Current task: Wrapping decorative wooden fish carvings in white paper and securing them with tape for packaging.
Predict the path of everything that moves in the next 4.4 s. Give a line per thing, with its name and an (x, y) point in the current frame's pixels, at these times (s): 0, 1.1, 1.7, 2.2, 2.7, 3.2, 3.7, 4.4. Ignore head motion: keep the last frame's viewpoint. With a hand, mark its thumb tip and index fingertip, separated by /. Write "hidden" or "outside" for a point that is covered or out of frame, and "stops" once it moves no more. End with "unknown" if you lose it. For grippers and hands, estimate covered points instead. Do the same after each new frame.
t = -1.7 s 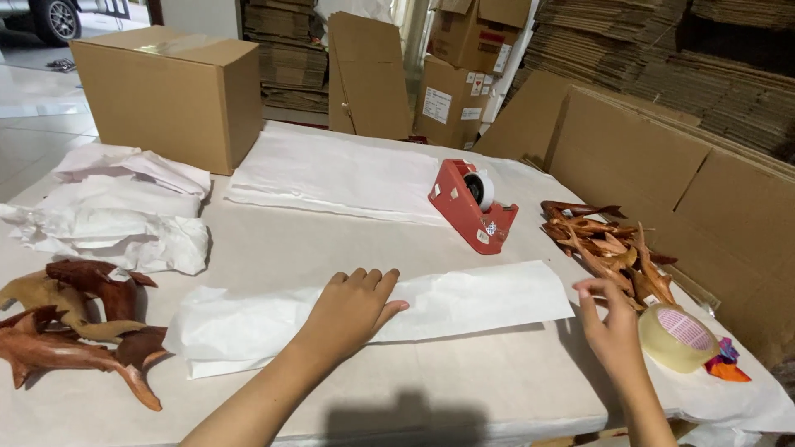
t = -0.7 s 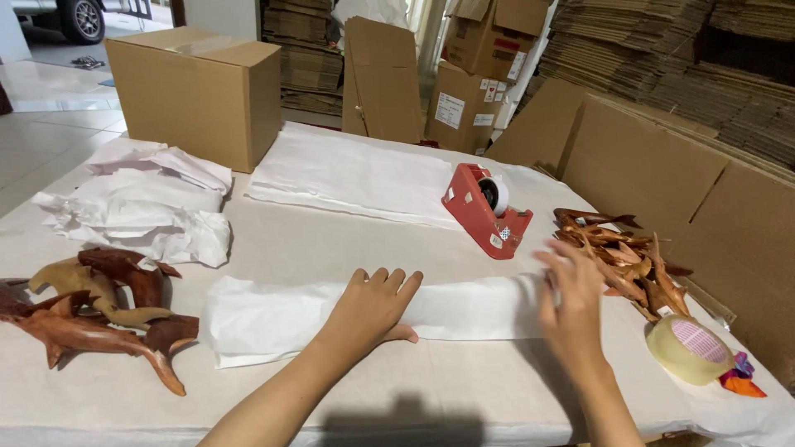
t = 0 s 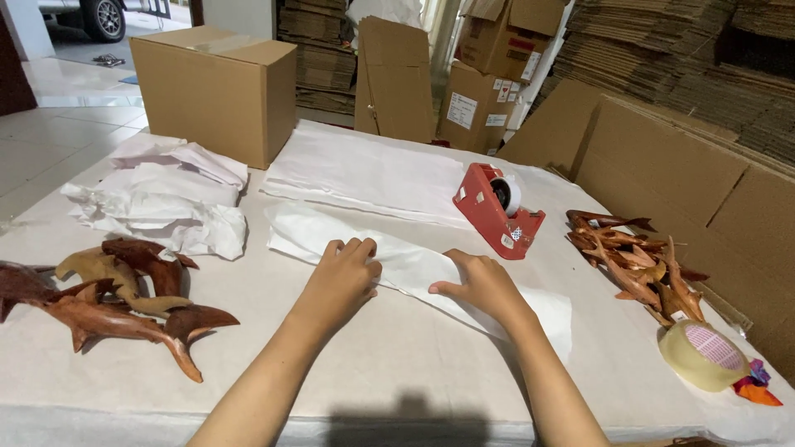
folded white wrapping paper bundle: (416, 273) (412, 285) (403, 305) (408, 317) (411, 318) (412, 318) (405, 318) (397, 310)
left hand: (367, 293)/(376, 273) (411, 252)/(373, 236) (393, 285)/(367, 227) (390, 296)/(417, 289) (410, 307)/(419, 289) (405, 328)/(416, 298) (407, 321)/(423, 288) (392, 337)/(416, 305)
right hand: (436, 289)/(441, 263) (424, 264)/(408, 276) (414, 304)/(404, 284) outside/(428, 433) (429, 438)/(416, 408) (528, 442)/(497, 381) outside/(412, 423) (428, 405)/(400, 383)

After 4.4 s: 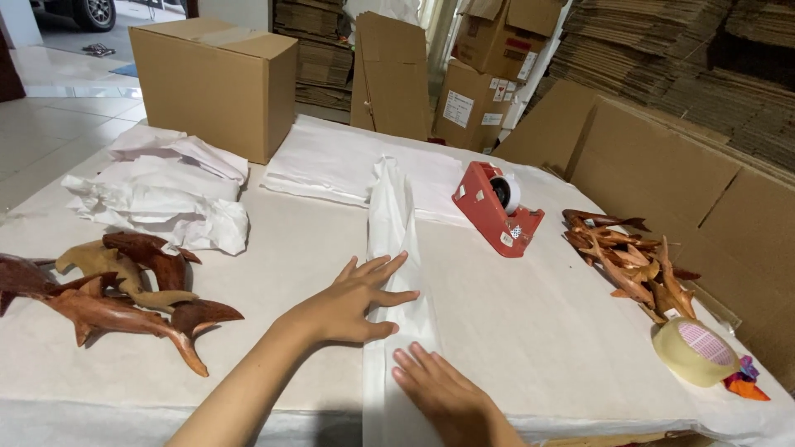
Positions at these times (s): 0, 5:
left hand: (393, 331)/(417, 299) (397, 200)/(387, 199)

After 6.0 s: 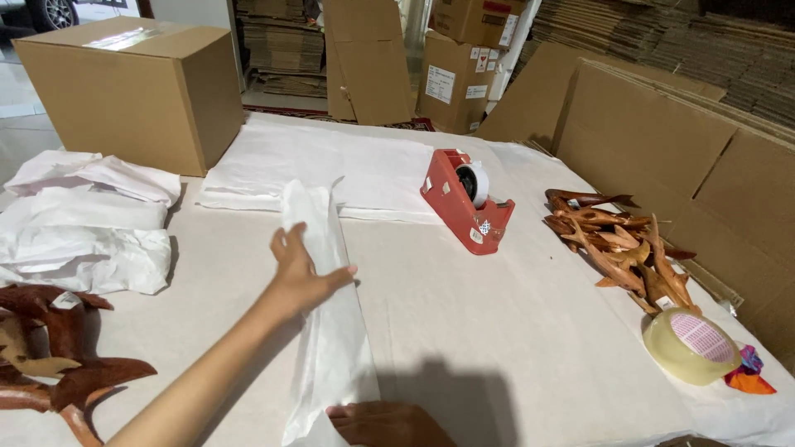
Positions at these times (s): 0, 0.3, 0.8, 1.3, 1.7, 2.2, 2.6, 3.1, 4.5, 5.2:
folded white wrapping paper bundle: (330, 317) (334, 316) (335, 306) (328, 301) (330, 299) (327, 312) (338, 302) (357, 325) (342, 328) (353, 320)
left hand: (354, 268)/(300, 227) (333, 272)/(316, 234) (353, 294)/(320, 238) (337, 251)/(310, 226) (327, 264)/(307, 258) (323, 285)/(313, 249) (338, 351)/(335, 309) (306, 379)/(333, 341) (325, 339)/(337, 295) (340, 319)/(349, 293)
right hand: outside/(336, 426) (372, 415)/(369, 419) (346, 313)/(355, 307) (340, 317)/(341, 301) (342, 322)/(342, 300) (347, 329)/(344, 307) (367, 305)/(362, 291) (446, 212)/(435, 238) (371, 290)/(378, 292) (362, 279)/(370, 280)

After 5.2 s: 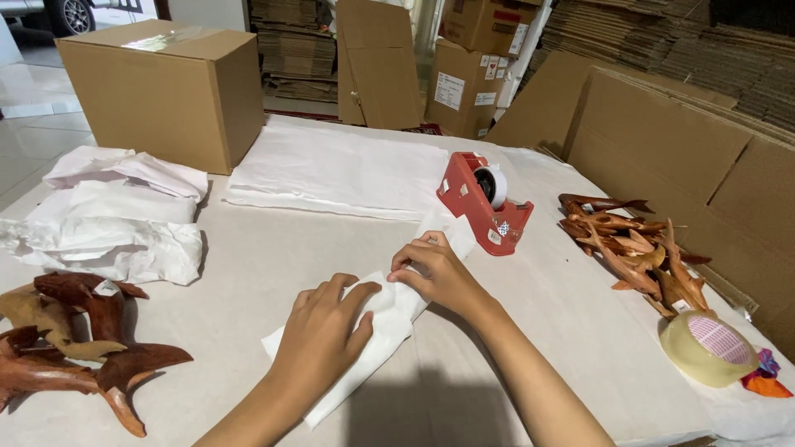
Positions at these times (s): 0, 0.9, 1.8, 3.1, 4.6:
folded white wrapping paper bundle: (379, 317) (382, 308) (386, 308) (409, 328) (408, 327)
left hand: (366, 315)/(376, 290) (362, 305)/(372, 283) (368, 312)/(380, 289) (380, 323)/(395, 306) (406, 317)/(408, 296)
right hand: (387, 276)/(394, 278) (442, 255)/(423, 272) (457, 244)/(465, 236) (509, 286)/(495, 281) (479, 317)/(475, 289)

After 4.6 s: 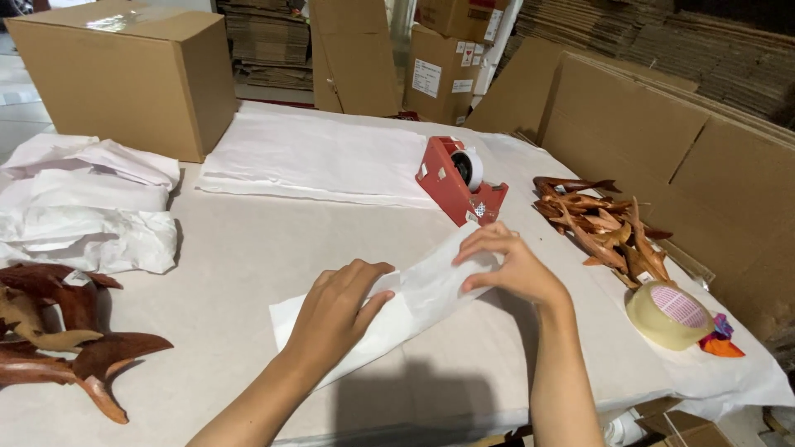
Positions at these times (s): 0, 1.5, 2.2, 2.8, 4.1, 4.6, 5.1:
folded white wrapping paper bundle: (391, 304) (389, 298) (389, 283) (386, 275) (384, 280) stops
left hand: (389, 294)/(391, 273) (393, 293)/(378, 264) (387, 299)/(373, 283) (391, 293)/(389, 270) stops
right hand: (459, 292)/(456, 265) (473, 279)/(477, 269) (463, 238)/(449, 239) (415, 246)/(431, 231) (431, 240)/(454, 225) (444, 243)/(452, 234) (414, 252)/(436, 241)

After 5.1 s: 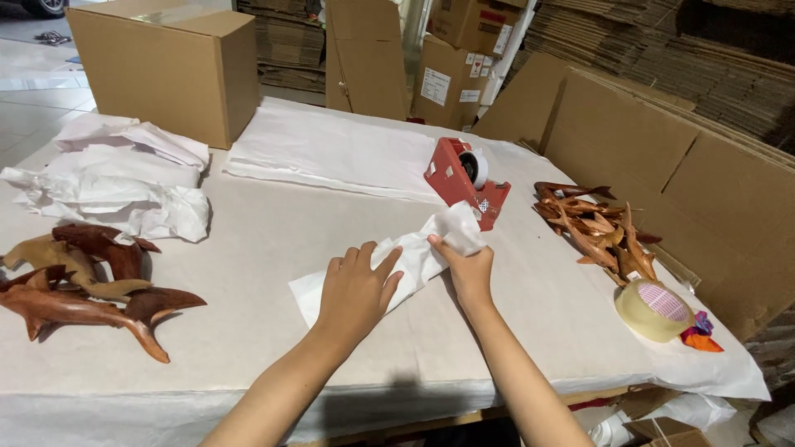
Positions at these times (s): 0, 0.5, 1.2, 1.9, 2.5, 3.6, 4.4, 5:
folded white wrapping paper bundle: (390, 267) (370, 270) (369, 274) (366, 288) (356, 287) (363, 296) (359, 299) (371, 302)
left hand: (401, 274)/(397, 253) (399, 269)/(390, 254) (399, 270)/(395, 238) (383, 294)/(388, 229) (384, 262)/(392, 229) (385, 278)/(380, 240) (391, 241)/(381, 238) (380, 240)/(379, 241)
right hand: (422, 240)/(442, 232) (430, 267)/(417, 217) (416, 264)/(412, 217) (401, 291)/(399, 224) (381, 309)/(395, 232) (392, 277)/(398, 258) (385, 280)/(400, 273) (403, 262)/(411, 267)

